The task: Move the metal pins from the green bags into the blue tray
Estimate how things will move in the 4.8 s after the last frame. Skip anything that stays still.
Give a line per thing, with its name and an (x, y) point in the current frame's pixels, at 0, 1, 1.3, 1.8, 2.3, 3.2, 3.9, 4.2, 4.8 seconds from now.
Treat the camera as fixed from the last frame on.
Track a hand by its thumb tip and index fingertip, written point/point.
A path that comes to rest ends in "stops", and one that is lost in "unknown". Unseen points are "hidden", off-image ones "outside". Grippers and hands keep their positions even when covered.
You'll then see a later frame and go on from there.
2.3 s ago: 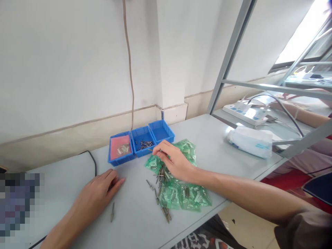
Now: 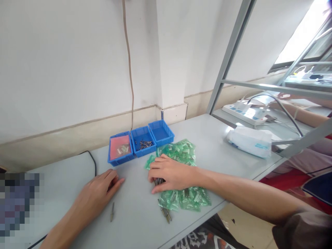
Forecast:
metal pin: (156, 183) hidden hidden (153, 180) (143, 180) (151, 182) (153, 157) stops
right hand: (152, 195)/(154, 184) (156, 179)/(157, 180) (158, 179)/(157, 180) (165, 171)/(150, 177) (160, 166)/(149, 173) (156, 158)/(152, 162) (154, 158)/(149, 159) (153, 162)/(155, 161) (156, 158)/(150, 160)

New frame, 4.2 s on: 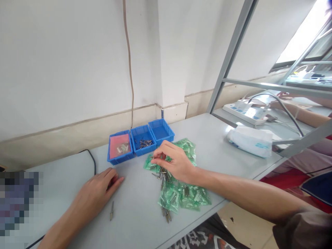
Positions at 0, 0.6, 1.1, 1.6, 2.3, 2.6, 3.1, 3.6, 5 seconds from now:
right hand: (153, 161)/(155, 160) (156, 157)/(150, 159) (156, 156)/(149, 157) (155, 158)/(152, 159) (155, 157)/(152, 159) stops

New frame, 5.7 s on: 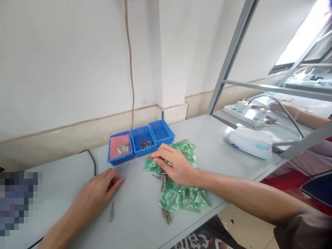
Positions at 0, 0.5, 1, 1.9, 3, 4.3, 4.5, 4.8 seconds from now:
metal pin: (151, 158) (151, 159) (150, 161) (152, 159) (150, 161) (151, 150) (152, 157) (149, 164)
right hand: (157, 159)/(150, 160) (157, 159)/(150, 160) (154, 161)/(153, 163) (157, 158)/(151, 162) (154, 161)/(153, 162) (155, 153)/(153, 155) (153, 159)/(153, 159) (152, 166)/(153, 165)

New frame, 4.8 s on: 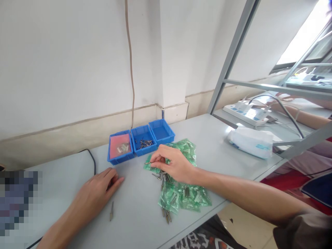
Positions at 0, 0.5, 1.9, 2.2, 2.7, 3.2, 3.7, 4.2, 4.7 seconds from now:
metal pin: (149, 163) (151, 159) (150, 161) (153, 155) (152, 149) (151, 150) (152, 149) (151, 152) (154, 147)
right hand: (152, 165)/(152, 165) (154, 158)/(151, 161) (151, 162)/(153, 160) (153, 156)/(153, 158) (156, 150)/(154, 156) (156, 151)/(154, 156) (156, 151)/(154, 155) (154, 154)/(153, 156) (157, 147)/(155, 154)

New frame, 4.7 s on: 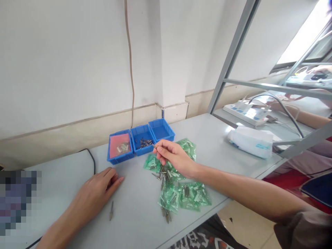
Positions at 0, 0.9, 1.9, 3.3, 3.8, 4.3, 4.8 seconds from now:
metal pin: (154, 146) (152, 150) (150, 158) (152, 156) (153, 152) (154, 148) (153, 154)
right hand: (157, 146)/(155, 153) (155, 150)/(154, 157) (152, 159)/(153, 159) (153, 158)/(154, 156) (155, 151)/(154, 154) (156, 150)/(154, 154) (153, 155)/(155, 155)

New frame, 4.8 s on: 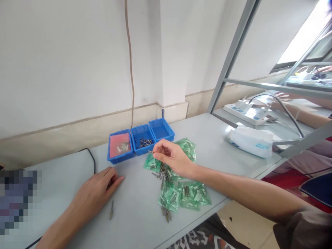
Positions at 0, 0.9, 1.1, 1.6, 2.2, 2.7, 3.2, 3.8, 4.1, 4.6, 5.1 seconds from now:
metal pin: (153, 154) (155, 142) (157, 137) hidden hidden hidden hidden hidden hidden hidden hidden
metal pin: (156, 176) (156, 176) (156, 176) (156, 176) (156, 176) (156, 176) (156, 176) (155, 178) (155, 178) (155, 171) (153, 158)
right hand: (153, 154)/(155, 155) (161, 144)/(157, 147) (163, 144)/(157, 143) (158, 152)/(152, 142) (157, 154)/(151, 140) (157, 155)/(150, 148) (152, 172)/(159, 171) (156, 174)/(161, 176) (158, 178)/(161, 179) (157, 169)/(160, 171) (157, 155)/(152, 158)

